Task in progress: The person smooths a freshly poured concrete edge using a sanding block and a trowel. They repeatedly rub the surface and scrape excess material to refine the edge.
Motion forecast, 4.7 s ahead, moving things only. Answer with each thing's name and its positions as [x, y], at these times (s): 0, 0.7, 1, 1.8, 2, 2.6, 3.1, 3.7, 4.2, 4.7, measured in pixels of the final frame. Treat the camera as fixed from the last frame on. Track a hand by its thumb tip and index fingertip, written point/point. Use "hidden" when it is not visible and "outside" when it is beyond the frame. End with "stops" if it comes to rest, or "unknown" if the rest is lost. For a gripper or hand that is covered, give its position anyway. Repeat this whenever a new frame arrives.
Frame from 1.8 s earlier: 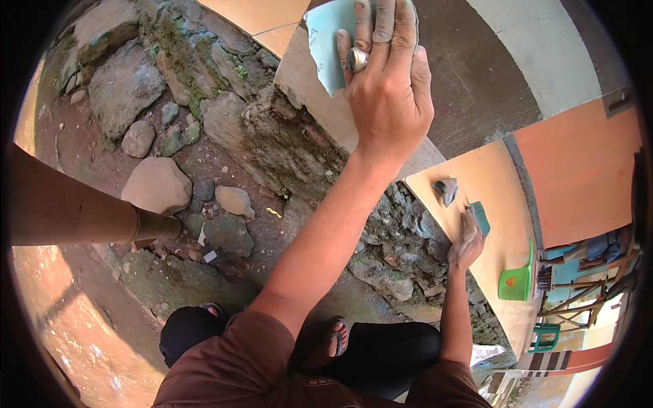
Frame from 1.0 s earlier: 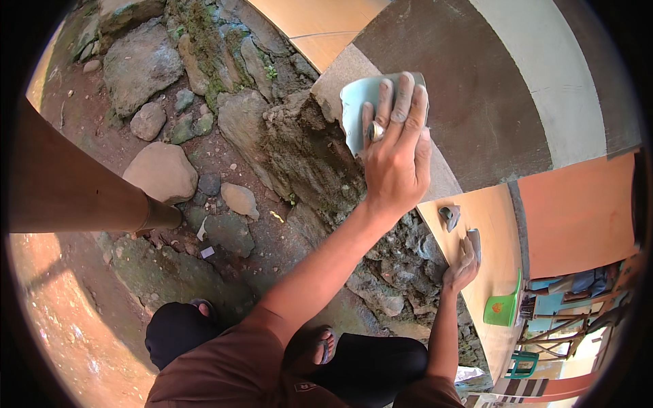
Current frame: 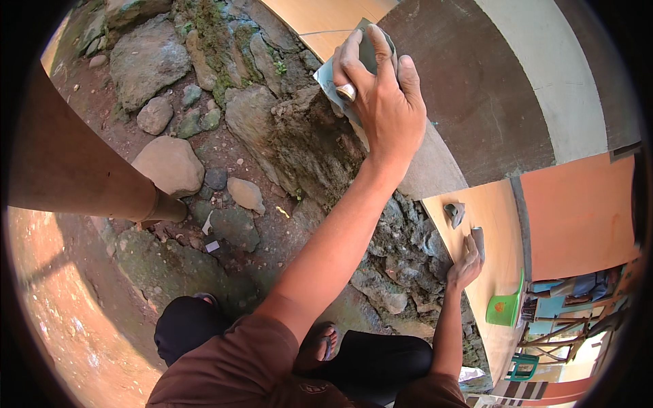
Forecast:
sandpaper sheet with light blue backing: [354, 66] [380, 89] [397, 115] [409, 6] [380, 61] [398, 34] [372, 64] [380, 33] outside hidden
left hand: [414, 67]/[378, 36] [427, 109]/[413, 67] [436, 139]/[428, 99] [455, 41]/[459, 3] [420, 90]/[429, 53] [420, 72]/[446, 46] [380, 100]/[409, 78] [399, 68]/[422, 37] [502, 9]/outside unknown

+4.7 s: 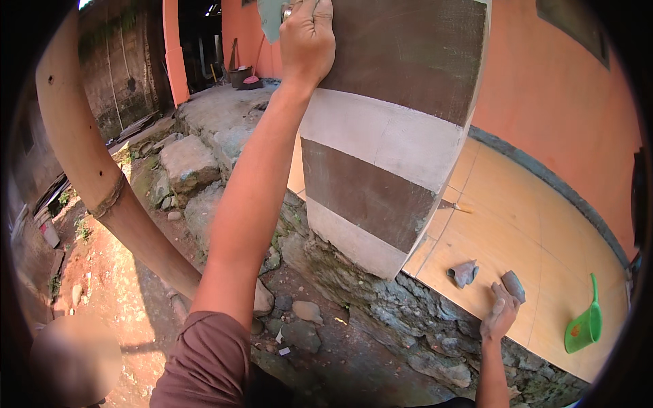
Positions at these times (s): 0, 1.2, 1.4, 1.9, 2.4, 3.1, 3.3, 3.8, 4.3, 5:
sandpaper sheet with light blue backing: [278, 14] [323, 200] [297, 161] [300, 175] [335, 201] [392, 192] [401, 236] [405, 222] [336, 186] [298, 177]
left hand: outside [342, 216]/[340, 191] [329, 169]/[319, 141] [327, 165]/[321, 137] [359, 218]/[357, 193] [414, 220]/[420, 194] [411, 264]/[423, 247] [417, 245]/[428, 224] [361, 196]/[361, 174] [326, 189]/[316, 165]

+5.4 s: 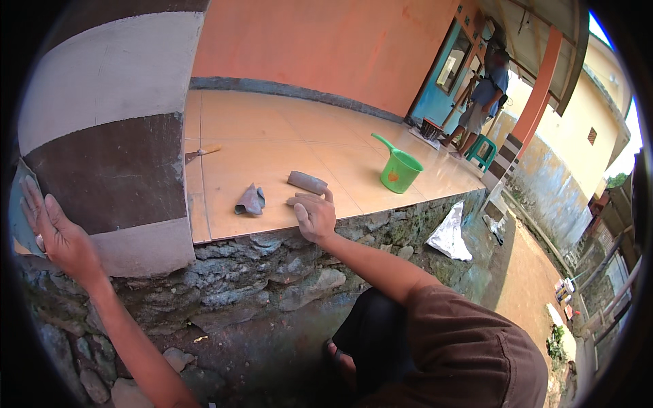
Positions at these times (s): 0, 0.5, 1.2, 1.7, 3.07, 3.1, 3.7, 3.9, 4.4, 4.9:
sandpaper sheet with light blue backing: [27, 209] [58, 205] [134, 209] [76, 195] [128, 218] [130, 219] [123, 199] [160, 218] [128, 191] [125, 128]
left hand: [58, 195]/[43, 171] [88, 200]/[72, 171] [156, 224]/[156, 195] [111, 202]/[95, 166] [144, 216]/[128, 183] [152, 221]/[140, 188] [162, 209]/[143, 171] [191, 233]/[181, 201] [166, 197]/[151, 160] [163, 146]/[161, 101]

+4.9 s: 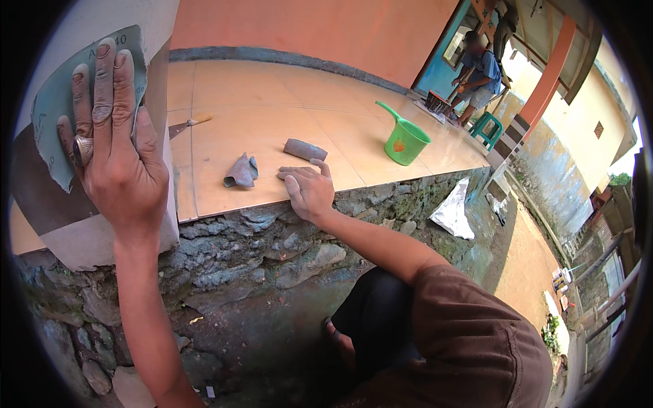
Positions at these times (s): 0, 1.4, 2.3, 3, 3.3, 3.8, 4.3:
sandpaper sheet with light blue backing: [90, 102] [165, 222] [126, 167] [74, 252] [52, 258] [70, 269] [98, 269]
left hand: [133, 115]/[129, 65] [188, 239]/[183, 209] [164, 184]/[153, 139] [102, 237]/[72, 223] [62, 215]/[36, 208] [70, 234]/[53, 235] [101, 234]/[76, 240]
right hand: [287, 176]/[282, 176] [293, 169]/[287, 170] [290, 168]/[284, 169] [295, 169]/[287, 167] [297, 167]/[287, 164] [292, 177]/[282, 167] [291, 182]/[282, 166]

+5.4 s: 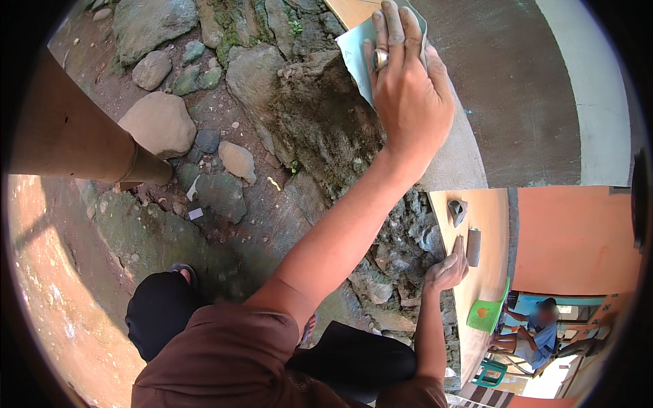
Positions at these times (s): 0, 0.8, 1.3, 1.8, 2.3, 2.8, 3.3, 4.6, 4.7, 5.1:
sandpaper sheet with light blue backing: [381, 53] [378, 37] [369, 52] [367, 89] [397, 143] [400, 155] [385, 124] [417, 147] [371, 78] [360, 91]
left hand: [433, 52]/[406, 11] [415, 47]/[382, 15] [420, 67]/[396, 25] [409, 101]/[381, 63] [430, 162]/[418, 125] [431, 173]/[419, 135] [418, 144]/[403, 106] [441, 167]/[434, 126] [423, 105]/[412, 73] [407, 109]/[386, 74]

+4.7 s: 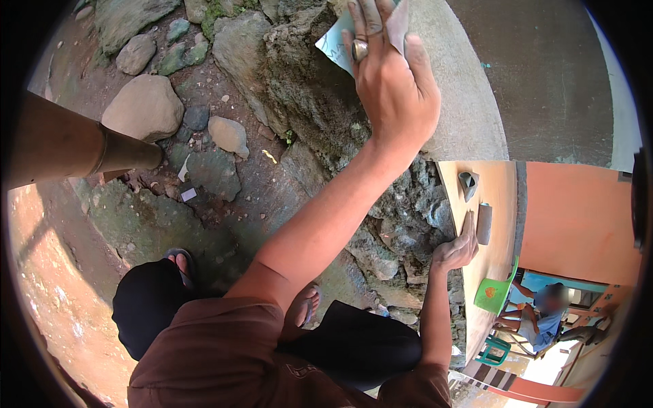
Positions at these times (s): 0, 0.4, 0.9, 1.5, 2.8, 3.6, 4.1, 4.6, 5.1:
sandpaper sheet with light blue backing: [362, 31] [350, 45] [322, 33] [376, 41] [348, 11] [402, 66] [436, 190] [484, 221] [484, 234]
left hand: [427, 59]/[411, 26] [407, 63]/[380, 26] [383, 26]/[363, 3] [415, 64]/[392, 65] [420, 29]/[406, 4] [413, 91]/[417, 119] [415, 150]/[437, 165] [423, 107]/[400, 51] [443, 88]/[409, 25]
right hand: [469, 234]/[470, 213] [469, 236]/[471, 214] [467, 234]/[469, 211] [457, 228]/[467, 214] [465, 236]/[468, 213] [462, 236]/[469, 215] [498, 241]/[483, 203] [484, 224]/[491, 208] [476, 234]/[483, 217]

